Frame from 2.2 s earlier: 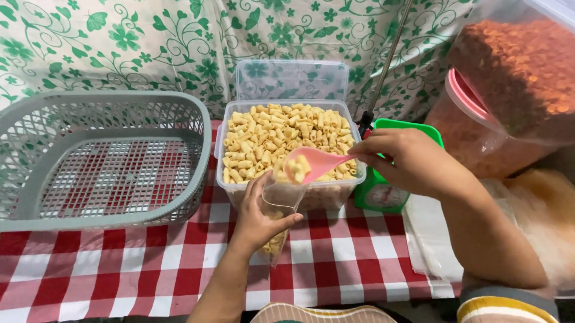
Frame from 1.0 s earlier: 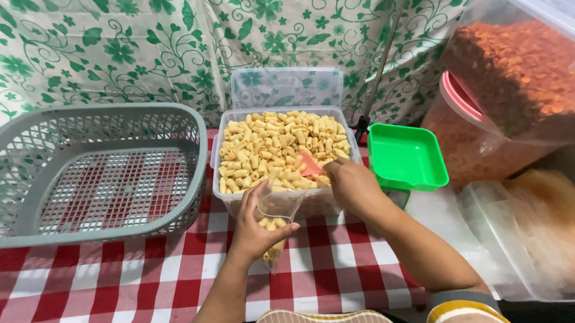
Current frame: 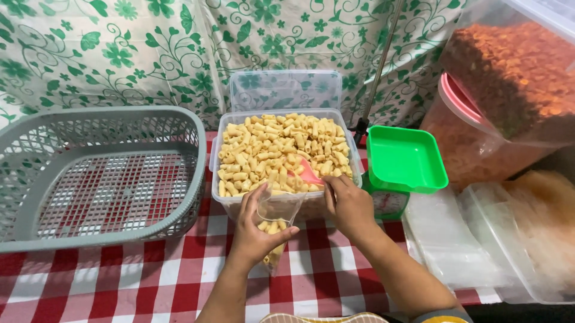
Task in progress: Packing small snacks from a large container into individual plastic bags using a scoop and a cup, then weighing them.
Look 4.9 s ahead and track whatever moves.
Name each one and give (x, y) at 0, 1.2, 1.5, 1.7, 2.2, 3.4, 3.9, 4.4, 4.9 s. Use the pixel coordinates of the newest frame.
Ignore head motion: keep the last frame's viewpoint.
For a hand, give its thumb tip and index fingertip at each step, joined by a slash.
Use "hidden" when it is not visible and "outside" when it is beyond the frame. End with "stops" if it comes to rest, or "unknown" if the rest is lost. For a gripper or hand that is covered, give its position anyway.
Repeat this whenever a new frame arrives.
pink plastic scoop: (310, 174) (310, 172) (312, 168) (316, 166) (323, 158) (311, 173) (295, 183) (342, 166) (318, 176)
right hand: (326, 187)/(323, 182) (328, 186)/(324, 180) (334, 182)/(328, 176) (340, 179)/(333, 172) (354, 170)/(348, 163) (348, 169)/(344, 164) (330, 191)/(335, 193) (362, 166)/(370, 171) (334, 184)/(333, 182)

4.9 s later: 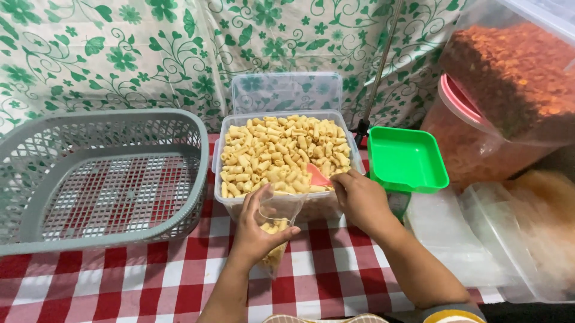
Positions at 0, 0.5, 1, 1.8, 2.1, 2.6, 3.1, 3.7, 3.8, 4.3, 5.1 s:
pink plastic scoop: (319, 178) (319, 174) (319, 174) (318, 174) (318, 173) (320, 171) (322, 161) (288, 189) (290, 185) (340, 166) (323, 175)
right hand: (335, 185)/(334, 183) (338, 186)/(335, 182) (338, 184)/(335, 181) (338, 185)/(335, 181) (340, 185)/(338, 179) (342, 182)/(338, 179) (358, 165)/(352, 161) (323, 201)/(330, 209) (321, 206)/(324, 206) (367, 168)/(369, 167) (341, 185)/(343, 182)

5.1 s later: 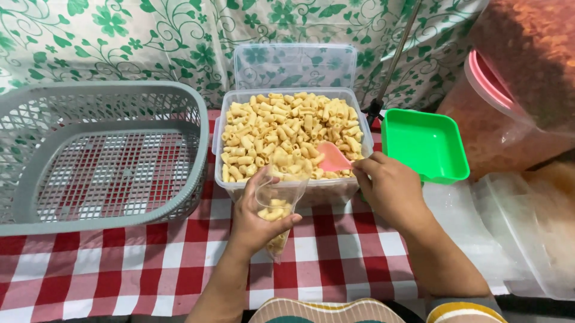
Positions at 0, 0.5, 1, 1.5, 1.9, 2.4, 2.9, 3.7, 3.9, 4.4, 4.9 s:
pink plastic scoop: (335, 159) (330, 157) (331, 152) (335, 149) (333, 149) (312, 170) (335, 148) (320, 165) (328, 160) (335, 154) (326, 161)
right hand: (355, 171)/(357, 168) (348, 172)/(345, 167) (354, 167)/(350, 164) (364, 163)/(359, 159) (372, 155)/(366, 150) (347, 180)/(348, 180) (372, 166)/(372, 164) (341, 171)/(338, 166) (352, 174)/(347, 169) (367, 167)/(362, 162) (360, 168)/(358, 162)

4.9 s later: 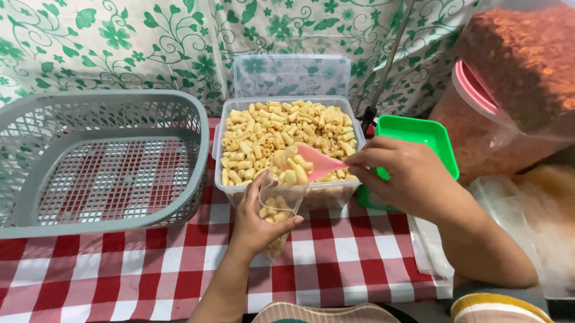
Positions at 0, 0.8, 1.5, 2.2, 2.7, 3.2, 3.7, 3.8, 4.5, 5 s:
pink plastic scoop: (320, 162) (342, 162) (318, 160) (334, 151) (299, 170) (312, 162) (322, 171) stops
clear zip bag of snacks: (279, 210) (277, 211) (276, 210) (278, 210) (278, 210) (277, 209) (286, 214) (308, 214) (334, 226) (479, 120)
left hand: (300, 225)/(266, 173) (299, 224)/(265, 172) (298, 224)/(263, 172) (299, 224)/(264, 172) (298, 222)/(264, 172) (297, 226)/(264, 173) (322, 250)/(268, 177) (338, 250)/(281, 186) (332, 264)/(306, 195) (313, 227)/(313, 204)
right hand: (352, 168)/(350, 163) (366, 164)/(369, 163) (338, 172)/(336, 168) (371, 159)/(368, 156) (337, 189)/(333, 187) (327, 168)/(333, 166) (315, 257)/(342, 181) (307, 270)/(344, 191) (327, 256)/(336, 212) (484, 119)/(503, 103)

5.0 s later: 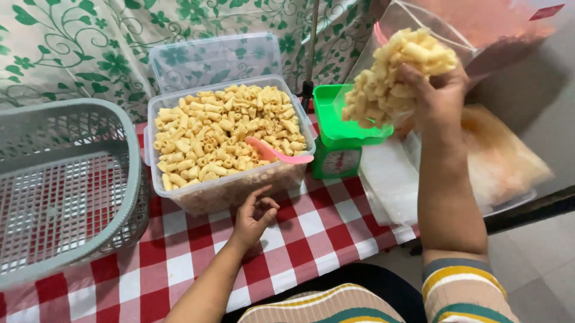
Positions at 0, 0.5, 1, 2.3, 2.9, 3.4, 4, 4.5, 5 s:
clear zip bag of snacks: (402, 74) (374, 86) (371, 89) (374, 86) (374, 86) (374, 86) (374, 86) (374, 86) (370, 83)
left hand: (274, 210)/(271, 188) (270, 207)/(267, 188) (270, 208)/(268, 190) (342, 193)/(321, 161) (334, 191)/(326, 166) (332, 190)/(316, 164) (293, 209)/(299, 199) (289, 203)/(296, 198) (290, 203)/(295, 200)
right hand: (403, 70)/(417, 52) (359, 91)/(382, 67) (370, 103)/(415, 71) (335, 170)/(369, 148) (338, 167)/(368, 148) (333, 168)/(364, 150) (331, 171)/(364, 148) (368, 154)/(417, 132) (385, 71)/(414, 46)

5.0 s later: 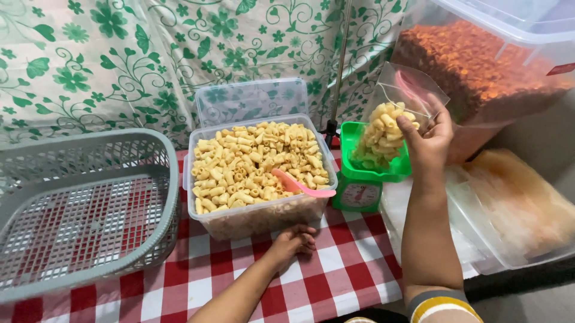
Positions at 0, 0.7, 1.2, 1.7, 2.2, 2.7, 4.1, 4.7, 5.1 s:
clear zip bag of snacks: (389, 126) (433, 133) (307, 233) (303, 240) stops
left hand: (308, 234)/(313, 232) (310, 236)/(314, 236) (307, 252)/(299, 211) (302, 237)/(302, 223) (301, 232)/(302, 228) stops
right hand: (403, 117)/(430, 95) (488, 131)/(487, 123) (328, 219)/(320, 217) (310, 229)/(312, 218) (309, 230)/(312, 214) (306, 230)/(316, 214) stops

